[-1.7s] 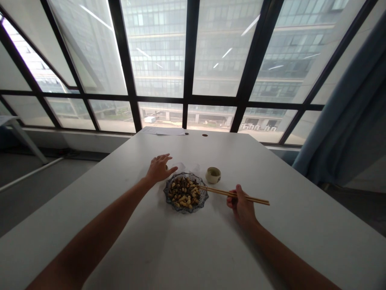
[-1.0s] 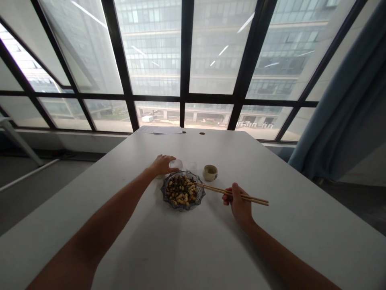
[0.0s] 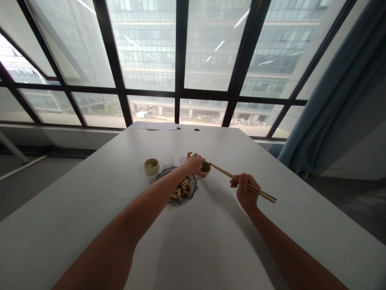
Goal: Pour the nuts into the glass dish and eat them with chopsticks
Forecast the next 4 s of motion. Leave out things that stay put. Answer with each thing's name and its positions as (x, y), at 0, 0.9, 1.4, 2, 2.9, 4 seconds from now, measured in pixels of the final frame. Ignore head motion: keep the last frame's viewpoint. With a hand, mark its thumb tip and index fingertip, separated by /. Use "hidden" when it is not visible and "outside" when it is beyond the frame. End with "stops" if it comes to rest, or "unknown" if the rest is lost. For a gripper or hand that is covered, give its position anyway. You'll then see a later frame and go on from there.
pair of wooden chopsticks: (242, 183) (240, 187) (206, 191) (209, 193) (206, 190) (204, 194)
left hand: (205, 176)/(205, 162) (201, 171)/(200, 159) (156, 164)/(156, 159) (158, 171)/(154, 160) stops
right hand: (242, 173)/(235, 178) (236, 177)/(227, 183) (197, 183)/(197, 193) (203, 185)/(200, 193) (198, 181)/(198, 191) (194, 185)/(197, 196)

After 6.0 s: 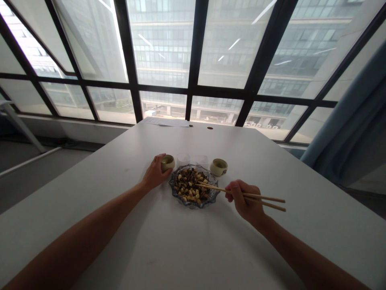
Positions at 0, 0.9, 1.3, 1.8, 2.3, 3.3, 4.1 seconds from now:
pair of wooden chopsticks: (240, 194) (235, 193) (236, 194) (235, 191) (237, 185) (270, 173) (265, 178)
left hand: (170, 168)/(166, 155) (170, 168)/(166, 155) (170, 168)/(166, 155) (170, 168)/(166, 154) (170, 169)/(165, 153) (218, 169)/(213, 151) (222, 175)/(221, 161)
right hand: (231, 181)/(227, 194) (224, 183)/(223, 194) (224, 185)/(224, 197) (227, 181)/(224, 191) (238, 170)/(234, 182) (278, 160)/(265, 169) (263, 167)/(252, 175)

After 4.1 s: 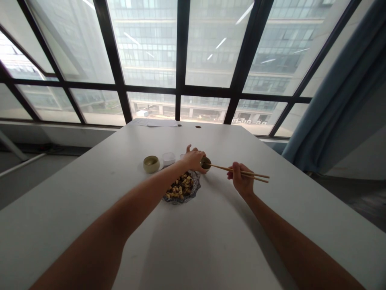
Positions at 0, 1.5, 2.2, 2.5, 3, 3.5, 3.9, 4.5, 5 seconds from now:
pair of wooden chopsticks: (239, 172) (211, 187) (206, 192) (209, 186) (212, 181) stops
left hand: (205, 171)/(205, 158) (157, 168)/(156, 159) (156, 167)/(152, 155) (157, 167)/(149, 154) (157, 168)/(149, 155) (157, 171)/(151, 157) (156, 172)/(152, 157) (157, 168)/(150, 155) (153, 163)/(149, 155)
right hand: (236, 161)/(230, 169) (206, 180)/(203, 185) (195, 185)/(196, 194) (205, 176)/(202, 184) (212, 171)/(209, 179) (208, 173)/(208, 179) (210, 171)/(209, 179) (209, 172)/(207, 179) (213, 168)/(210, 176)

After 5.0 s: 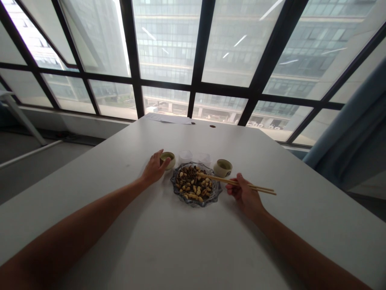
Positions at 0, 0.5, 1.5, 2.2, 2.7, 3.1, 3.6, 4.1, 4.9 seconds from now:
pair of wooden chopsticks: (237, 184) (267, 173) (271, 177) (245, 186) (236, 189) (234, 189) (235, 186) (241, 185) (239, 185)
left hand: (169, 159)/(164, 150) (222, 173)/(217, 154) (227, 176)/(222, 159) (172, 158)/(171, 150) (173, 161)/(164, 148) (173, 160)/(164, 149) (173, 161)/(165, 149) stops
right hand: (239, 172)/(232, 179) (268, 162)/(263, 170) (284, 168)/(259, 173) (244, 171)/(236, 184) (228, 179)/(223, 186) (222, 179)/(222, 191) (224, 177)/(225, 187) (228, 175)/(229, 187) (225, 175)/(228, 190)

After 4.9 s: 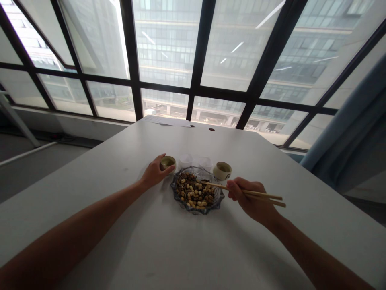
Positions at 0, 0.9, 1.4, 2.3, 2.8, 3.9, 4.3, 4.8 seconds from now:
pair of wooden chopsticks: (243, 192) (239, 184) (239, 187) (242, 188) (245, 180) (225, 184) (235, 185) (229, 186)
small green ceramic cup: (168, 164) (169, 165) (164, 163) (159, 159) (159, 159) (163, 162) stops
left hand: (174, 166)/(166, 154) (173, 171)/(168, 157) (172, 164)/(162, 154) (185, 163)/(195, 150) (187, 165)/(191, 150) (184, 160)/(182, 152) (171, 166)/(166, 153) (171, 165)/(166, 154)
right hand: (228, 181)/(231, 196) (238, 172)/(233, 181) (243, 175)/(234, 184) (247, 177)/(235, 184) (246, 167)/(235, 174) (216, 177)/(217, 187) (229, 177)/(223, 185) (220, 180)/(217, 185)

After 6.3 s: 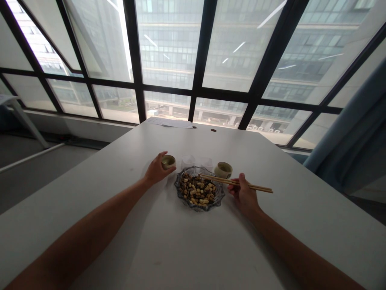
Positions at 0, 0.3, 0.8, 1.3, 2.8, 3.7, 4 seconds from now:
pair of wooden chopsticks: (236, 183) (235, 183) (235, 183) (235, 182) (215, 167) (234, 182) (239, 185)
left hand: (175, 168)/(168, 152) (175, 170)/(171, 153) (174, 167)/(168, 152) (177, 163)/(170, 150) (192, 164)/(195, 149) (185, 165)/(183, 157) (174, 165)/(171, 153)
right hand: (241, 172)/(233, 181) (240, 172)/(233, 181) (241, 171)/(233, 181) (241, 170)/(232, 179) (209, 163)/(209, 168) (224, 176)/(223, 184) (235, 176)/(227, 183)

